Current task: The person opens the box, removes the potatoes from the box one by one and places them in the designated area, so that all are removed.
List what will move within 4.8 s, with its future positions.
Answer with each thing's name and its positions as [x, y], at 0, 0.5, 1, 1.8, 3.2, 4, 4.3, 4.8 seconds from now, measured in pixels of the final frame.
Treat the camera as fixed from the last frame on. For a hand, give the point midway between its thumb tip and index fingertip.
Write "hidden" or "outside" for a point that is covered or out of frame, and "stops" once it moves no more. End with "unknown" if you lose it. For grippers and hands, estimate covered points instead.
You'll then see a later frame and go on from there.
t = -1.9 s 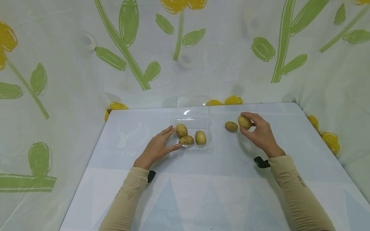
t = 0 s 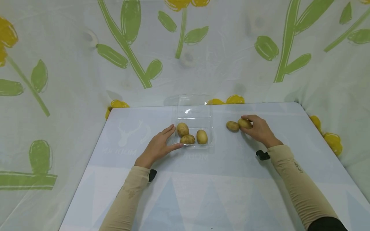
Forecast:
right hand: [241, 124] [241, 123] [240, 119] [223, 118] [200, 128] [195, 136] stops

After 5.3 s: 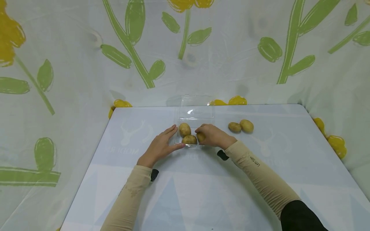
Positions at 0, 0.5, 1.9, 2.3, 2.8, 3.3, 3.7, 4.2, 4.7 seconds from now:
oval yellow potato: [202, 137] [201, 137] [205, 131] [210, 130] [220, 127] [230, 129] [240, 129] [254, 129] [262, 128]
right hand: [197, 139] [197, 138] [200, 133] [204, 132] [214, 129] [224, 130] [235, 129] [249, 128] [257, 127]

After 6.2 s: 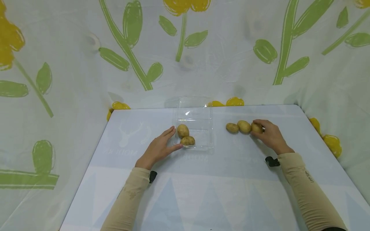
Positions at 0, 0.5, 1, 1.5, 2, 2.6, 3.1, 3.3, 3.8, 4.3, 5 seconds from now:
right hand: [252, 128] [253, 128] [253, 128] [252, 128] [254, 123] [243, 111] [226, 110] [219, 113] [204, 121] [195, 126] [185, 137]

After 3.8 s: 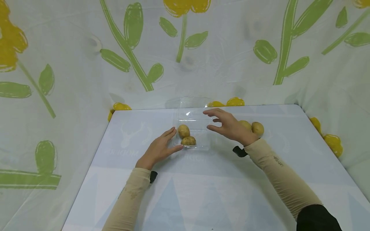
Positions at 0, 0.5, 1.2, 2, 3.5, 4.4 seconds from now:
brown-spotted potato: [188, 141] [188, 141] [188, 141] [189, 141] [195, 140] [206, 127]
right hand: [205, 121] [196, 126] [186, 137] [185, 143] [190, 143] [202, 130]

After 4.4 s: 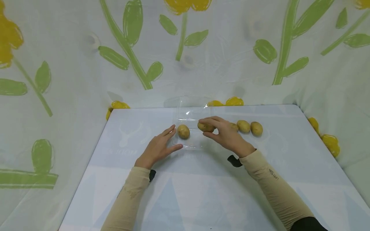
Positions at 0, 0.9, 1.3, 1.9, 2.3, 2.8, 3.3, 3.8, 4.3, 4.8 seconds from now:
brown-spotted potato: [206, 126] [245, 128] [259, 133] [262, 138] [260, 139] stops
right hand: [201, 129] [242, 128] [256, 134] [260, 138] [259, 139] [259, 139] [258, 136] [253, 129] [240, 122] [225, 119]

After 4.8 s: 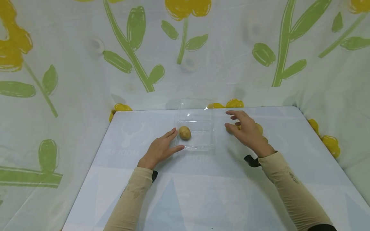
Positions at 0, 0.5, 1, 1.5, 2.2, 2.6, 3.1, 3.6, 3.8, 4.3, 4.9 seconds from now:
round yellow potato: [185, 133] [185, 133] [185, 133] [185, 133] [185, 132] [186, 135] [188, 136] [189, 136] [189, 136] [190, 133] [195, 123]
right hand: [225, 120] [207, 117] [192, 118] [183, 126] [179, 132] [181, 138] [184, 138] [185, 138] [185, 138] [186, 134] [190, 125]

